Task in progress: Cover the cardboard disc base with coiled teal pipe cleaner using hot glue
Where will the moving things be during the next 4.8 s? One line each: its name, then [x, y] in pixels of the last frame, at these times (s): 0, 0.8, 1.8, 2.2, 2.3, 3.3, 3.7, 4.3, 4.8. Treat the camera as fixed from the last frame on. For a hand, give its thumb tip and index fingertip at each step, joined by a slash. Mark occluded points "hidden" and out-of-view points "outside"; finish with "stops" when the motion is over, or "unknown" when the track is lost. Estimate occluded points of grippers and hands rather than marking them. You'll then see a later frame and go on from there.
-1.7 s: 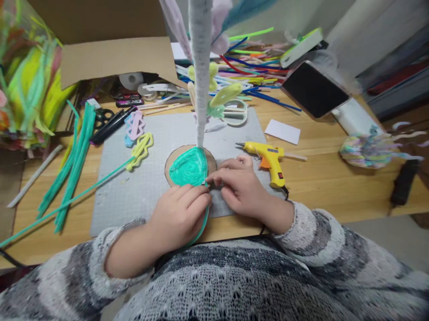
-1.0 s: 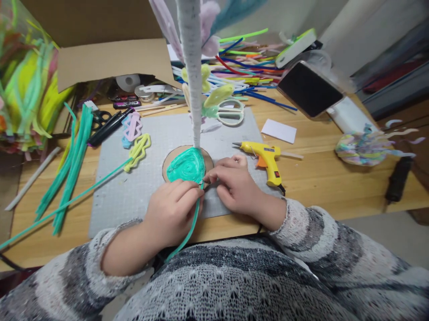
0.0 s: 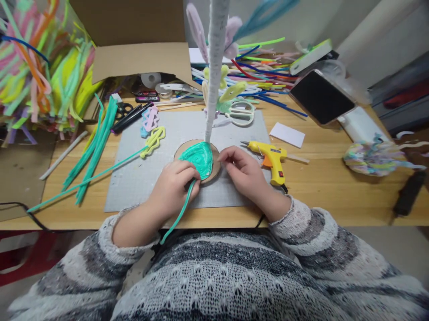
teal pipe cleaner: [183, 210] [176, 208] [175, 207] [173, 208] [173, 207] [207, 170] [207, 170] [162, 209] [159, 199]
left hand: [198, 180]/[200, 182] [199, 181]/[203, 181] [199, 181]/[205, 182] [201, 181]/[205, 182] [200, 182]/[205, 182] [203, 174]/[201, 174] [199, 177]/[201, 172] [195, 172]/[196, 150] [193, 171]/[202, 146]
right hand: [225, 164]/[221, 163] [220, 161]/[226, 163] [210, 167]/[208, 169] [209, 166]/[210, 171] [209, 166]/[210, 171] [210, 167]/[209, 169] [219, 163]/[209, 165] [219, 160]/[219, 152] [214, 176]/[206, 172]

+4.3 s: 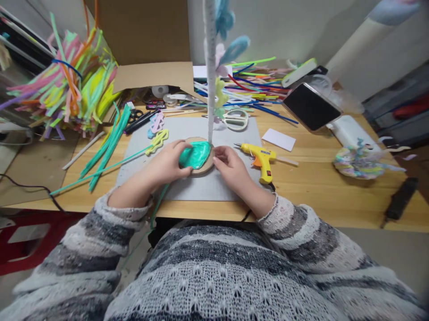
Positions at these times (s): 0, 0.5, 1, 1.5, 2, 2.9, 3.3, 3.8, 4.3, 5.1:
right hand: [213, 158]/[213, 152] [207, 171]/[201, 168] [205, 176]/[209, 184] [212, 154]/[208, 158] [212, 156]/[211, 165] [203, 160]/[199, 161] [203, 161]/[200, 164] [201, 161]/[200, 165] [202, 159]/[200, 165] [200, 160]/[203, 169]

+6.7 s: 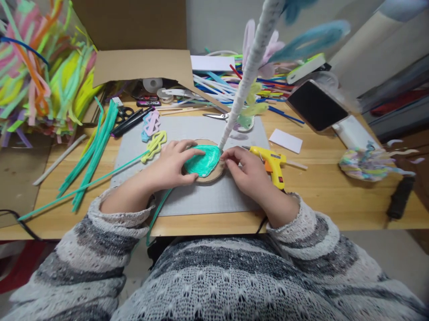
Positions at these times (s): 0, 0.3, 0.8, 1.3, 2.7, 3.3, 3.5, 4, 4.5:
right hand: [226, 163]/[220, 161] [219, 165]/[229, 167] [223, 158]/[227, 163] [225, 155]/[224, 158] [224, 161]/[226, 156] [201, 185]/[197, 167] [193, 199]/[195, 184] [202, 191]/[205, 192] [206, 186]/[207, 186]

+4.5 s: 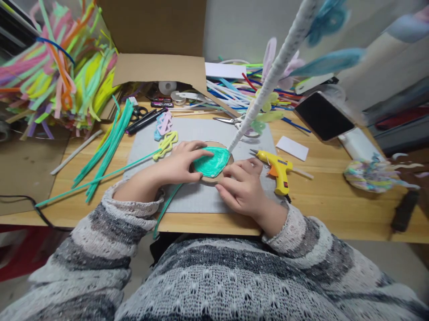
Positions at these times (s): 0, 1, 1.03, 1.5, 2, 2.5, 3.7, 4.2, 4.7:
right hand: [216, 186]/[215, 186] [228, 169]/[227, 175] [227, 170]/[227, 176] [227, 176]/[235, 192] [222, 181]/[229, 193] [220, 175]/[218, 174] [230, 169]/[228, 172] [229, 179]/[227, 184] [239, 190]/[236, 191]

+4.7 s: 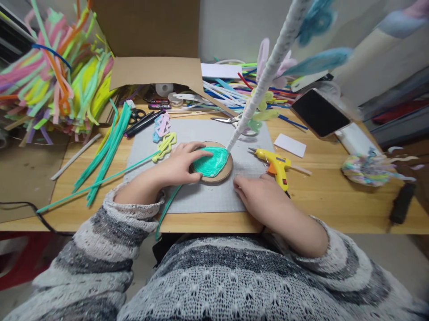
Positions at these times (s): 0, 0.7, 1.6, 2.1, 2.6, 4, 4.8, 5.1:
teal pipe cleaner: [168, 204] [168, 206] [168, 205] [168, 204] [168, 205] [173, 210] stops
left hand: [198, 175]/[212, 157] [198, 175]/[212, 156] [199, 175]/[211, 156] [199, 175]/[211, 156] [199, 174]/[212, 156] [209, 176]/[197, 135] [208, 182]/[200, 141] [212, 181]/[201, 142]
right hand: [238, 188]/[236, 189] [221, 192]/[215, 184] [235, 189]/[220, 175] [235, 189]/[226, 170] [231, 197]/[213, 186] [223, 173]/[225, 139] [234, 163]/[227, 165] [222, 176]/[217, 161]

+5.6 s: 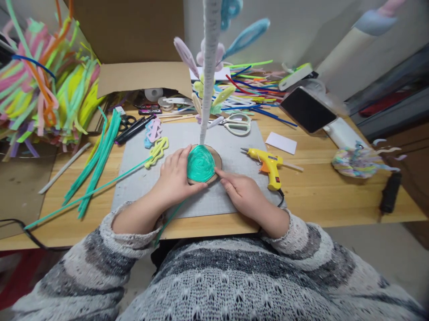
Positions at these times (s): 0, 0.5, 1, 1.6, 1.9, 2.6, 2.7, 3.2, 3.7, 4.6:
teal pipe cleaner: [170, 215] [171, 215] [172, 214] [171, 214] [172, 213] [171, 215] [171, 215] [172, 213] [172, 213] [182, 211]
left hand: [206, 183]/[193, 145] [206, 184]/[192, 145] [206, 184]/[192, 146] [205, 184]/[193, 146] [205, 185]/[193, 147] [205, 184]/[195, 148] [205, 184]/[197, 150] [208, 184]/[198, 147] [206, 187]/[198, 147] [197, 167]/[197, 171]
right hand: [222, 181]/[213, 170] [225, 178]/[213, 172] [226, 177]/[214, 185] [222, 185]/[225, 186] [231, 170]/[229, 173] [225, 174]/[226, 171] [221, 175]/[223, 174] [218, 174]/[221, 175] [227, 169]/[232, 164] [225, 191]/[227, 177]

